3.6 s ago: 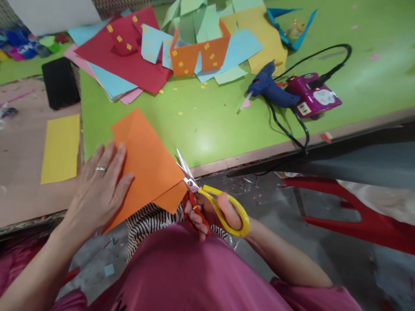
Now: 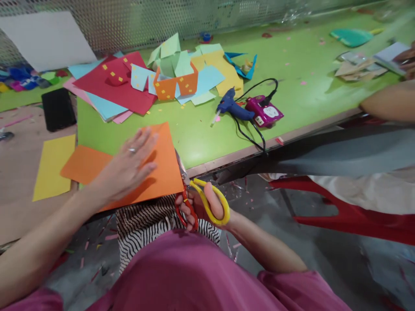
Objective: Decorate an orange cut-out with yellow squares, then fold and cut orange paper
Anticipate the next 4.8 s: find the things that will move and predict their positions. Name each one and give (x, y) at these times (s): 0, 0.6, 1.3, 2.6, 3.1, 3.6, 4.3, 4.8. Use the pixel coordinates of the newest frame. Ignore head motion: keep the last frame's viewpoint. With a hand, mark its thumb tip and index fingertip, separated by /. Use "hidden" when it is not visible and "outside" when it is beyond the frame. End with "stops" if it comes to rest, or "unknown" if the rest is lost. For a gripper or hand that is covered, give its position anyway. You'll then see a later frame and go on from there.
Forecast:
scissors with yellow and red handles: (193, 192) (172, 196) (182, 200) (189, 199) (185, 212) (178, 204) (183, 211) (183, 214)
orange paper folded into a triangle: (156, 173) (139, 175) (151, 176) (144, 183) (125, 189) (121, 185) (120, 192) (121, 205)
left hand: (149, 163)/(151, 139) (153, 177)/(146, 150) (164, 173)/(160, 147) (148, 141)/(148, 138) (116, 142)/(124, 116) (113, 149)/(115, 95) (92, 166)/(101, 81) (100, 161)/(98, 148)
right hand: (205, 179)/(178, 206) (185, 176)/(156, 209) (199, 189)/(167, 215) (203, 195)/(174, 211) (195, 230)/(173, 225) (182, 236)/(164, 213) (212, 246)/(164, 227) (191, 269)/(181, 227)

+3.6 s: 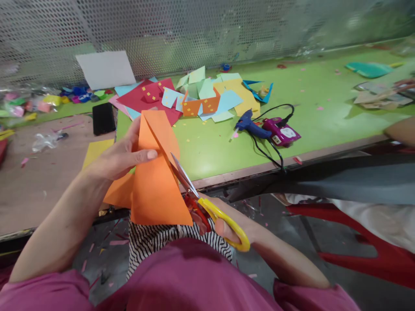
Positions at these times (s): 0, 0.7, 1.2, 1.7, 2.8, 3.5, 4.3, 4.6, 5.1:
scissors with yellow and red handles: (202, 206) (208, 212) (208, 215) (210, 217) (209, 214) (206, 214) (208, 195) (216, 151) (204, 139)
orange paper folded into a triangle: (157, 183) (160, 187) (162, 197) (173, 205) (177, 210) (184, 220) (178, 220) (169, 164) (156, 121)
left hand: (159, 153)/(160, 112) (147, 163)/(157, 103) (152, 160)/(150, 150) (158, 175)/(156, 166) (159, 180)/(164, 168) (158, 184)/(159, 178) (170, 187)/(169, 187) (140, 128)/(137, 128) (119, 91)/(120, 99)
right hand: (214, 229)/(187, 214) (241, 238)/(189, 226) (222, 256)/(203, 228) (221, 257)/(201, 225) (227, 251)/(199, 220) (215, 248)/(203, 221) (206, 215)/(201, 205) (209, 156)/(214, 149) (193, 136)/(198, 119)

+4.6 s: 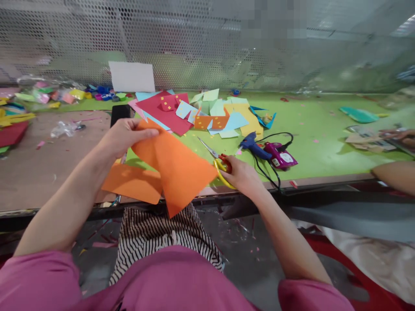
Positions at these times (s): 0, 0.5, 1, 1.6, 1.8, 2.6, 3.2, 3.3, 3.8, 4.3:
scissors with yellow and red handles: (220, 163) (214, 151) stops
orange paper folded into a triangle: (178, 168) (172, 127) (191, 120) (196, 121) (192, 124) (171, 150) (154, 171) (155, 168) (168, 171) (168, 166)
long orange paper strip: (132, 182) (132, 182) (132, 182) (142, 152) (136, 143) stops
shorter orange paper strip: (195, 184) (195, 184) (195, 184) (175, 142) stops
left hand: (160, 131)/(155, 130) (146, 96)/(144, 103) (138, 131)/(130, 116) (172, 172)/(172, 149) (160, 137)/(159, 128) unknown
right hand: (214, 167)/(219, 161) (202, 146)/(208, 132) (198, 133)/(200, 133) (207, 135)/(207, 136) (205, 136)/(205, 138) (203, 142)/(206, 147) (196, 185)/(189, 181) (189, 190)/(183, 185) (185, 184)/(182, 184) (177, 181)/(178, 183)

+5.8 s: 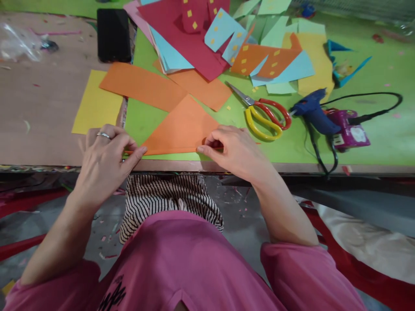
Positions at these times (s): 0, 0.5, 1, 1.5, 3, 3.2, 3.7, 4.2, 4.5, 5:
left hand: (144, 148)/(133, 153) (145, 156)/(170, 142) (196, 181)/(196, 150) (199, 183)/(195, 151) (197, 186)/(205, 150) (197, 188)/(204, 150) (198, 187)/(205, 149) (202, 188)/(202, 151) (200, 185)/(201, 150) (200, 187)/(192, 147)
right hand: (198, 147)/(207, 150) (198, 146)/(206, 150) (198, 146)/(205, 150) (210, 145)/(222, 150) (226, 147)/(238, 153) (231, 148)/(235, 152) (231, 146)/(237, 153) (221, 167)/(208, 150) (206, 171)/(201, 150) (206, 169)/(204, 148)

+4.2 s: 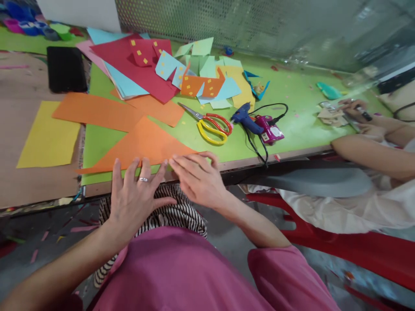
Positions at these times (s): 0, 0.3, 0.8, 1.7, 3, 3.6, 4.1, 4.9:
left hand: (173, 195)/(166, 161) (171, 193)/(165, 161) (170, 195)/(155, 159) (163, 201)/(143, 160) (169, 191)/(161, 157) (123, 161)/(128, 167) (138, 164)/(150, 156) (143, 170)/(158, 160)
right hand: (184, 172)/(170, 159) (173, 179)/(166, 161) (172, 177)/(167, 158) (165, 178)/(167, 159) (185, 160)/(182, 156) (173, 160)/(173, 158) (170, 155)/(173, 156) (183, 156)/(191, 159)

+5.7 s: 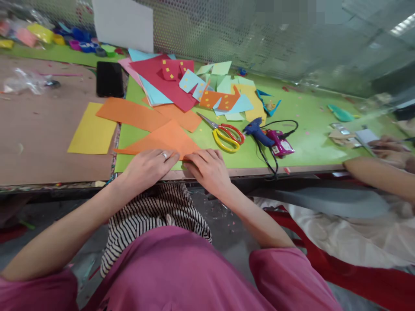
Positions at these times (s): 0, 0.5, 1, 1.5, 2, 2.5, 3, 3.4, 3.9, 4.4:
orange paper folded into a triangle: (169, 140) (167, 150) (166, 155) (166, 153) (168, 153) (165, 153) (163, 153) (171, 139) stops
left hand: (166, 159)/(176, 156) (161, 170)/(167, 164) (161, 177)/(166, 174) (165, 172)/(162, 174) (161, 167)/(152, 171) (134, 163)/(125, 169) (130, 163)/(123, 168) (137, 153)/(137, 148) (138, 149)/(135, 152) (135, 146)/(128, 149)
right hand: (185, 163)/(185, 160) (181, 173)/(184, 166) (189, 170)/(187, 170) (184, 170)/(181, 171) (182, 166)/(184, 169) (182, 165)/(186, 168) (181, 162)/(185, 165) (186, 155)/(185, 157) (184, 155)/(184, 158) (184, 151)/(188, 154)

